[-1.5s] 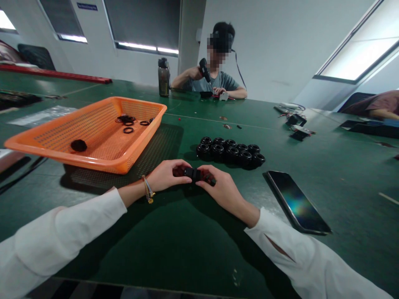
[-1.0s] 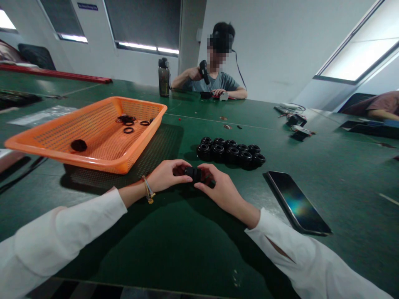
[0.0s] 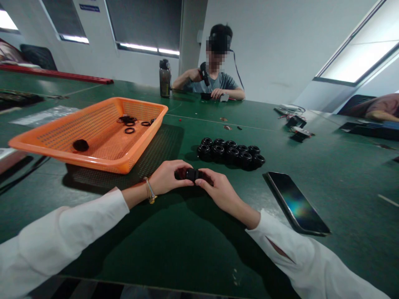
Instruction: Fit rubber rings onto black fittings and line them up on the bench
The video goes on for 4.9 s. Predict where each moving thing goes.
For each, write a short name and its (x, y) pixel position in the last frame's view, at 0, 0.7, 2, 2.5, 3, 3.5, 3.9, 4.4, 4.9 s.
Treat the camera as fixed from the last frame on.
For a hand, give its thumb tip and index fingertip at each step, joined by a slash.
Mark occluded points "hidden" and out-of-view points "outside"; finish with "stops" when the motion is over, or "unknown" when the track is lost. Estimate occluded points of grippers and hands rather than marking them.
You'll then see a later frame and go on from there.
right hand: (196, 180)/(192, 177) (198, 182)/(192, 171) (197, 179)/(197, 185) (199, 182)/(194, 168) (197, 182)/(194, 180) (197, 179)/(199, 185) (196, 177)/(201, 187) (196, 178)/(192, 176) (197, 179)/(193, 179)

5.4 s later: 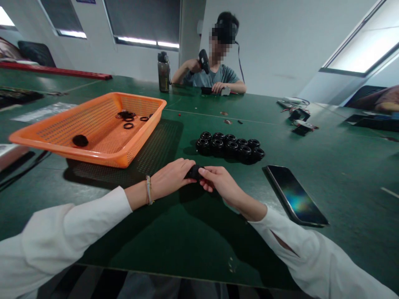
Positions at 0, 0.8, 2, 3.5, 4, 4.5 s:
black fitting with rubber ring: (195, 173) (197, 174) (189, 132) (196, 135) stops
black round fitting: (80, 141) (80, 141) (80, 141) hidden (115, 141) (188, 129)
left hand: (193, 180)/(193, 171) (194, 179)/(195, 172) (191, 137)/(190, 128) unknown
right hand: (196, 170)/(200, 180) (199, 167)/(200, 179) (196, 172)/(192, 169) (193, 175)/(189, 174) (193, 176)/(189, 175) (201, 162)/(194, 162)

